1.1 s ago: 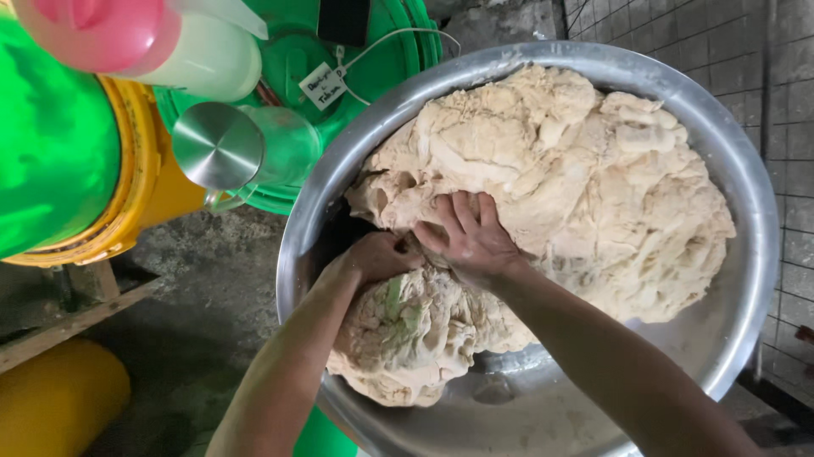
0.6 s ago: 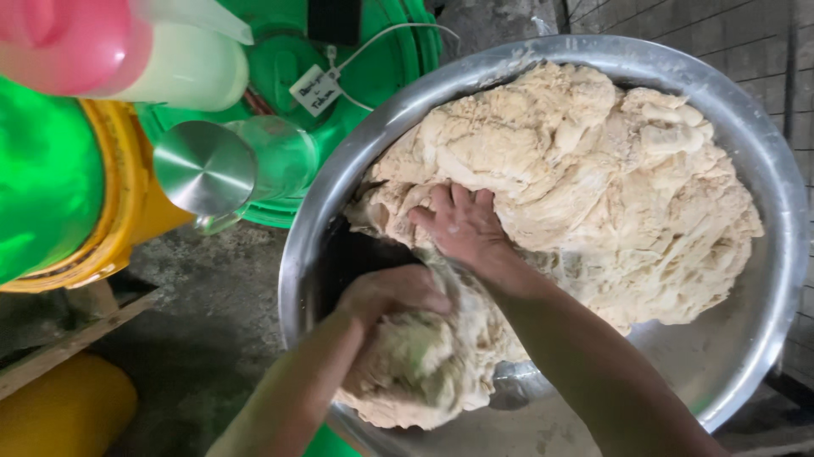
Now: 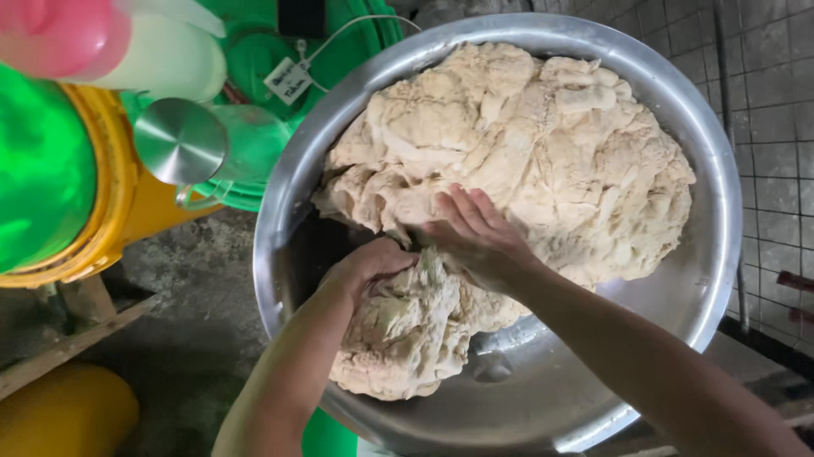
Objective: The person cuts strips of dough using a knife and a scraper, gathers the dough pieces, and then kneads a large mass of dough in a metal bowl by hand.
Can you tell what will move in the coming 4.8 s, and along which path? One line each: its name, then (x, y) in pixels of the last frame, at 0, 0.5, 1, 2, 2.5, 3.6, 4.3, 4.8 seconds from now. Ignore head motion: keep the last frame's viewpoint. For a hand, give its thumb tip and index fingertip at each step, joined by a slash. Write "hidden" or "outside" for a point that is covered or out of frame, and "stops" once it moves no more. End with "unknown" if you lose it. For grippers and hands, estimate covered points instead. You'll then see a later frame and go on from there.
small dough lump: (401, 330) (410, 347) (409, 339) (437, 346) (463, 347) (478, 376) (448, 371) (438, 333)
left hand: (430, 268)/(403, 260) (459, 309)/(453, 308) (449, 266)/(433, 277) (492, 338)/(486, 334) (523, 278)/(504, 284) (522, 418)/(536, 395) outside/(498, 419) (463, 361)/(461, 361)
right hand: (460, 253)/(433, 226) (417, 216)/(424, 199) (498, 272)/(481, 257) (473, 231)/(463, 228) (551, 287)/(519, 274) (522, 273)/(502, 251) (462, 434)/(474, 418) (459, 367)/(466, 364)

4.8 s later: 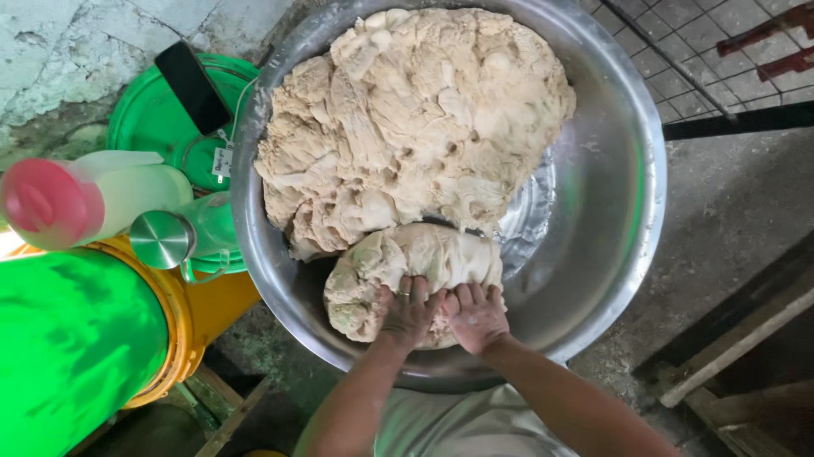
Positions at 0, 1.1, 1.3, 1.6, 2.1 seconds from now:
left hand: (441, 296)/(439, 296) (418, 296)/(408, 291) (415, 298)/(404, 301) (416, 288)/(411, 289) (342, 262)/(333, 267)
right hand: (448, 305)/(452, 300) (423, 327)/(424, 313) (430, 302)/(436, 302) (433, 290)/(435, 283) (414, 323)/(428, 246)

